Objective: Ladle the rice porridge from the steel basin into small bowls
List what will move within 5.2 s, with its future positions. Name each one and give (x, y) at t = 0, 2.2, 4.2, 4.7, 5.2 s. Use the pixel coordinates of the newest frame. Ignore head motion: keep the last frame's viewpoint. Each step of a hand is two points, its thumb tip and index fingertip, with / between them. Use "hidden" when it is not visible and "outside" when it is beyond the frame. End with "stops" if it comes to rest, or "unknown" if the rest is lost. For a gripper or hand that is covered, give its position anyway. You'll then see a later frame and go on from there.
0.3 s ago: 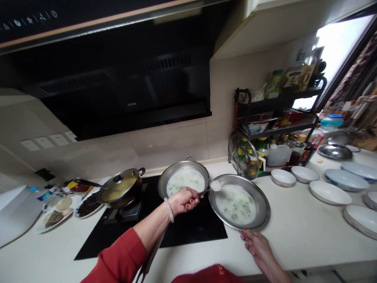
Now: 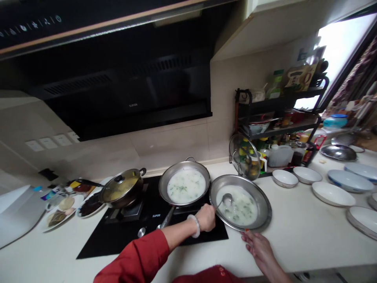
small steel ladle: (220, 204) hidden (184, 189) (192, 188) (202, 188)

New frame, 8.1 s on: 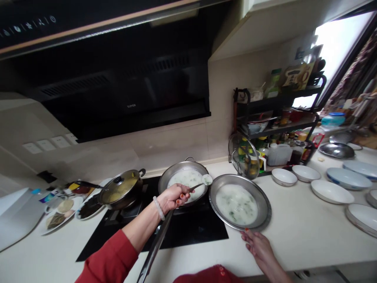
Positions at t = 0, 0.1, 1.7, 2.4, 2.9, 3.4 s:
small steel ladle: (197, 186) hidden hidden hidden (206, 189) (220, 191)

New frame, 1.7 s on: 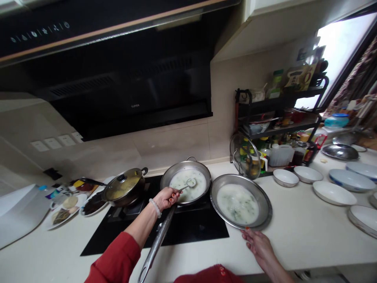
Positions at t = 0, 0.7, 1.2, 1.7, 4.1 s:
small steel ladle: hidden hidden (207, 188) (221, 190) (210, 190)

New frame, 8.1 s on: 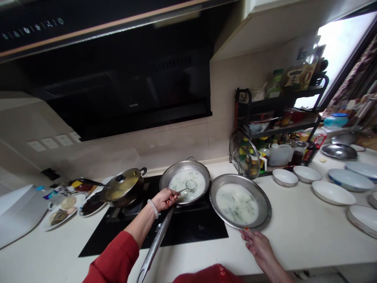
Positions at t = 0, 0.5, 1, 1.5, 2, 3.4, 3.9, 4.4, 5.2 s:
small steel ladle: hidden (185, 187) (201, 194) (219, 203) (219, 190) hidden (196, 185) (217, 199) (190, 182)

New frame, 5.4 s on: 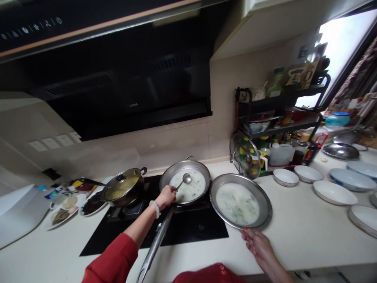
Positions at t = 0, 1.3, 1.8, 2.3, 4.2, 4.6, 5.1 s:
small steel ladle: (180, 185) (186, 187) (200, 193) (216, 199) hidden hidden (190, 189)

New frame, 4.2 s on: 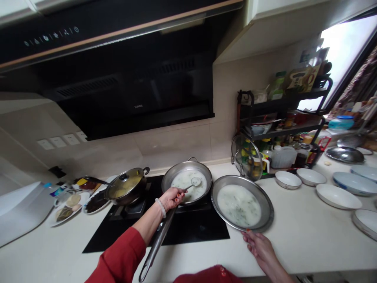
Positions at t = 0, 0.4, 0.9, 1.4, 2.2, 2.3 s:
small steel ladle: hidden hidden (192, 189) (215, 201) (225, 199) (226, 200)
right hand: (244, 229)/(251, 234) (244, 229)/(251, 234) (244, 229)/(251, 233) (244, 229)/(251, 233) (234, 222)/(228, 224) (234, 222)/(229, 224)

